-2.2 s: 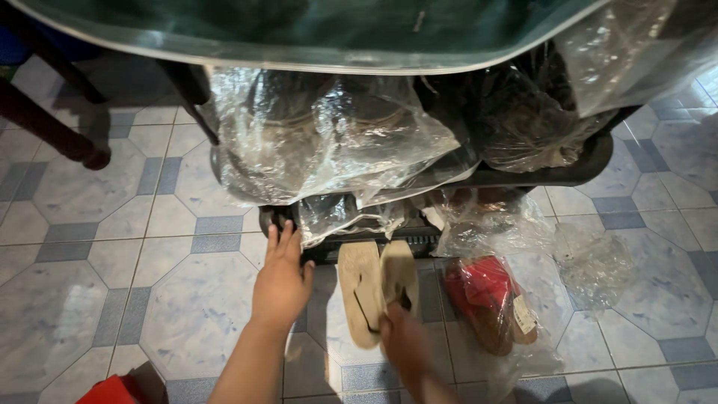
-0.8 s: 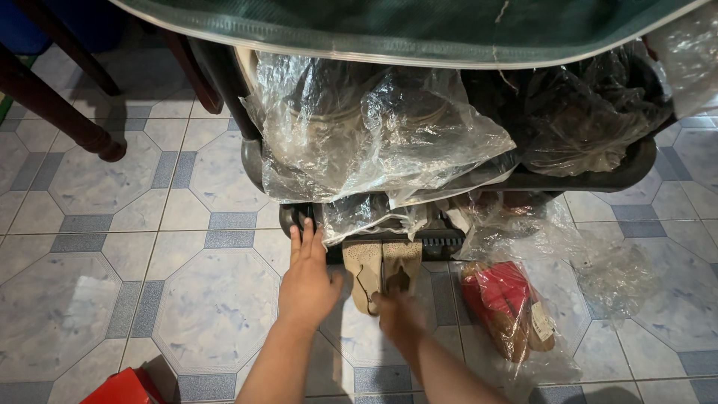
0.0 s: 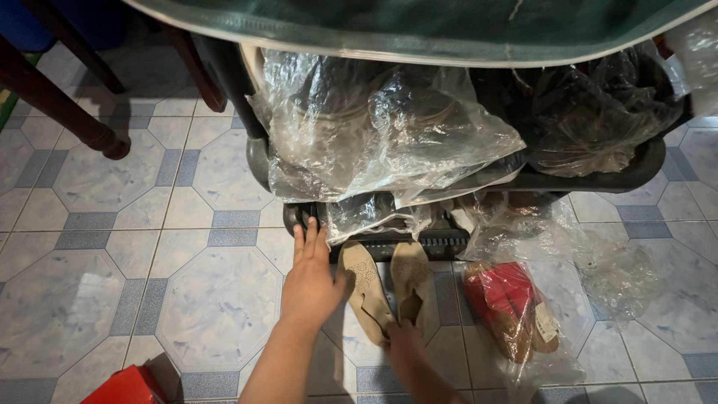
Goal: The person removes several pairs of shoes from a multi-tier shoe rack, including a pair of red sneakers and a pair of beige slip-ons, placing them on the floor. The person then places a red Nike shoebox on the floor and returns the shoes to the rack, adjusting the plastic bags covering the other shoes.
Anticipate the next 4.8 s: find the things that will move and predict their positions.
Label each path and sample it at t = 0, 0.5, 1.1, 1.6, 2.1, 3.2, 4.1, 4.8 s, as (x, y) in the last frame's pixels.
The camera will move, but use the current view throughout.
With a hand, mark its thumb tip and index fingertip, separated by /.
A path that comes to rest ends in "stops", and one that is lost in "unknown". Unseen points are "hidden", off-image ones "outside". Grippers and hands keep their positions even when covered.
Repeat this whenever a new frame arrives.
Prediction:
pair of beige flip-flops: (387, 290) (376, 264) (367, 267) (364, 265) (362, 261) (359, 250) stops
red sandals in a clear plastic bag: (509, 306) (509, 306) (509, 306) (509, 306) (509, 306) (509, 306) (511, 311) (471, 327)
right hand: (383, 344)/(387, 334) (364, 293)/(371, 285) (379, 323)/(383, 319) (379, 300)/(387, 266) (379, 286)/(371, 258) (350, 275)/(351, 247) (515, 362)/(536, 325) (458, 377)/(494, 356)

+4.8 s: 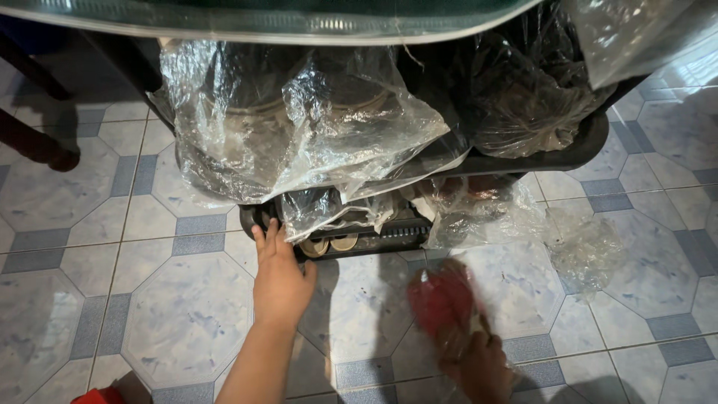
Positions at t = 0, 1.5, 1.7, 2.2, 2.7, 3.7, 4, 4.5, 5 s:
red sandals in a clear plastic bag: (449, 312) (404, 240) (399, 240) (394, 246) (395, 244) (385, 247) (380, 249) (374, 250) (374, 250)
left hand: (309, 263)/(284, 223) (319, 271)/(289, 222) (318, 271)/(289, 224) (320, 274)/(290, 226) (322, 271)/(290, 221) (311, 276)/(289, 223) (311, 276)/(289, 223) (307, 278)/(287, 224) (305, 276)/(288, 226)
right hand: (439, 362)/(473, 338) (391, 241)/(416, 214) (396, 253)/(413, 223) (392, 260)/(395, 240) (395, 273)/(392, 241) (400, 227)/(407, 212) (398, 247)/(403, 231) (412, 318)/(399, 298) (480, 211)/(485, 192)

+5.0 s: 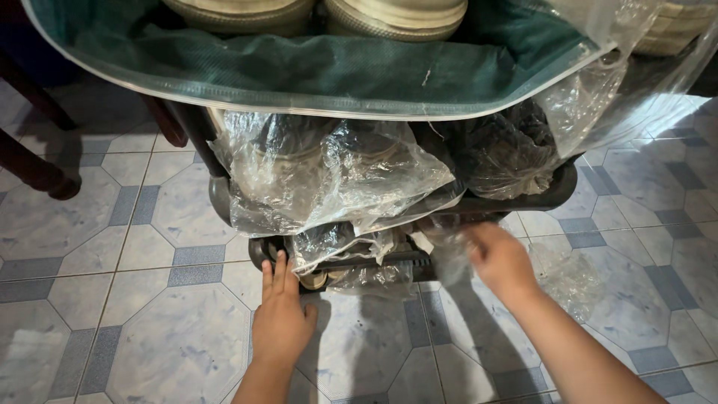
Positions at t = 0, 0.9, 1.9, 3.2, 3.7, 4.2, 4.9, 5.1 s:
dark slip-on sneakers in a clear plastic bag: (329, 166) (329, 166) (329, 166) (329, 166) (329, 166) (289, 160) (286, 158) (289, 167)
right hand: (468, 244)/(472, 227) (432, 279)/(426, 249) (290, 245)/(308, 166) (487, 192)/(519, 133) (459, 185)/(499, 123) (290, 181)/(292, 99) (280, 189)/(297, 106) (302, 225)/(317, 154)

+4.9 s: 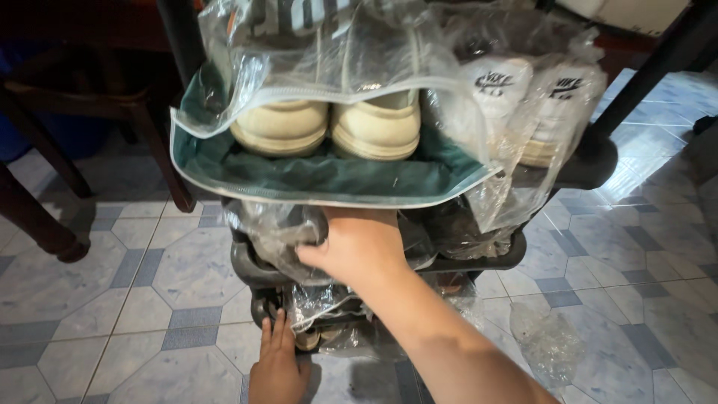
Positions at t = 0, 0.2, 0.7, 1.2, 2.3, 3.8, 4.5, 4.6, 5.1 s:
dark slip-on sneakers in a clear plastic bag: (305, 233) (307, 241) (343, 259) (340, 266) (348, 268) (353, 293) (363, 328) (369, 343) (372, 384)
left hand: (300, 363)/(289, 314) (298, 363)/(287, 311) (301, 363)/(292, 326) (307, 360)/(297, 322) (311, 352)/(300, 316) (306, 356)/(297, 327) (303, 352)/(292, 331) (304, 353)/(294, 328) (314, 359)/(313, 323)
right hand: (297, 255)/(312, 195) (314, 282)/(326, 228) (361, 329)/(362, 263) (343, 338)/(358, 279) (345, 353)/(365, 304) (413, 383)/(415, 355) outside outside outside

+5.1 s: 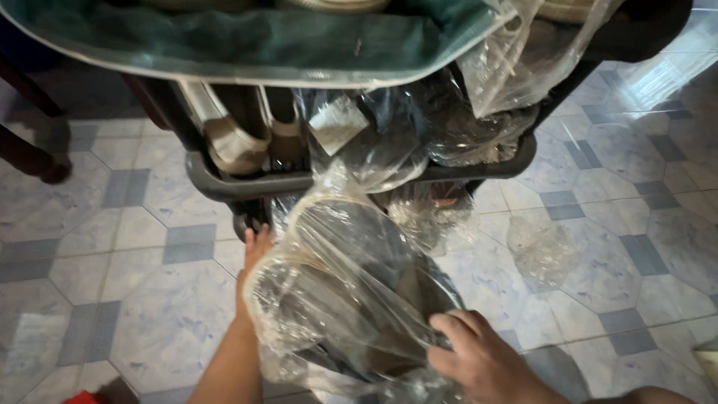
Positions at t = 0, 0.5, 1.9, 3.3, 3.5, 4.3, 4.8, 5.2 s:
dark slip-on sneakers in a clear plastic bag: (350, 292) (356, 304) (371, 311) (386, 312) (398, 300) (416, 288) (409, 256) (418, 249)
left hand: (296, 269)/(293, 235) (289, 257)/(272, 221) (273, 270)/(269, 227) (285, 272)/(272, 227) (285, 272)/(272, 227) stops
right hand: (449, 363)/(435, 347) (430, 381)/(434, 358) (433, 363)/(428, 349) (435, 372)/(427, 337) (432, 368)/(432, 327) (436, 351)/(436, 310) (405, 276)/(409, 250) (409, 254)/(409, 239)

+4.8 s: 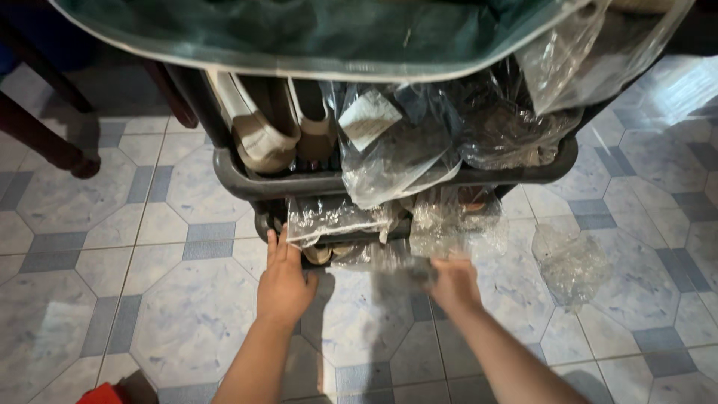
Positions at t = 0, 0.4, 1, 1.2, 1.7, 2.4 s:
right hand: (428, 285)/(432, 259) (431, 263)/(431, 247) (426, 252)/(423, 242) (424, 262)/(421, 248) (396, 315)/(393, 304) (392, 214)/(391, 166)

